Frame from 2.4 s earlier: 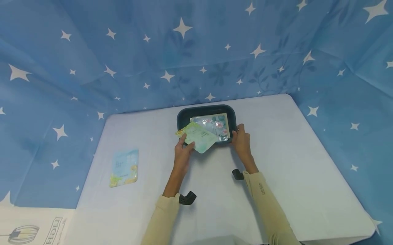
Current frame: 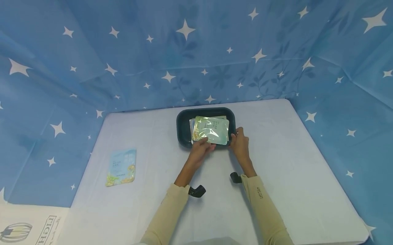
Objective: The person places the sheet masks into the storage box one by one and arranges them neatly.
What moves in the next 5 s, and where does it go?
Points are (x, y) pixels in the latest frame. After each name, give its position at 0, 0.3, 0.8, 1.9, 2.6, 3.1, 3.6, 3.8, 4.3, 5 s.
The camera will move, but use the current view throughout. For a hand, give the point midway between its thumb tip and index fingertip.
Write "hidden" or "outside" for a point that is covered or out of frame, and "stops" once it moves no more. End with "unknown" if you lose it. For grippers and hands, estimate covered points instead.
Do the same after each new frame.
left hand: (212, 142) (212, 143) (220, 149) (208, 149) (178, 150) (144, 158) (121, 165) (118, 166) (119, 167) (118, 170)

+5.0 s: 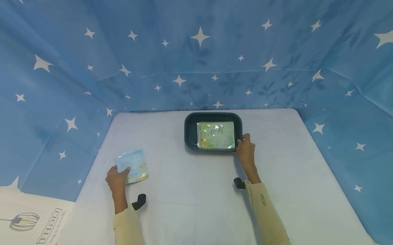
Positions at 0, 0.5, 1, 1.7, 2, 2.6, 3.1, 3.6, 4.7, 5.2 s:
light blue sheet mask packet: (132, 167) (140, 163) (159, 153) (187, 147) (196, 148) (203, 142) (202, 138) (204, 136) (215, 135) (216, 135)
left hand: (125, 168) (131, 164) (153, 151) (179, 142) (189, 141) (192, 140) (189, 134) (192, 130) (205, 134) (204, 136)

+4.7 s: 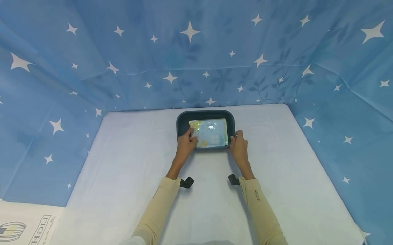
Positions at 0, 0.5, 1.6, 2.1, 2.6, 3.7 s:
left hand: (198, 133) (197, 134) (199, 134) (191, 135) (183, 140) (185, 136)

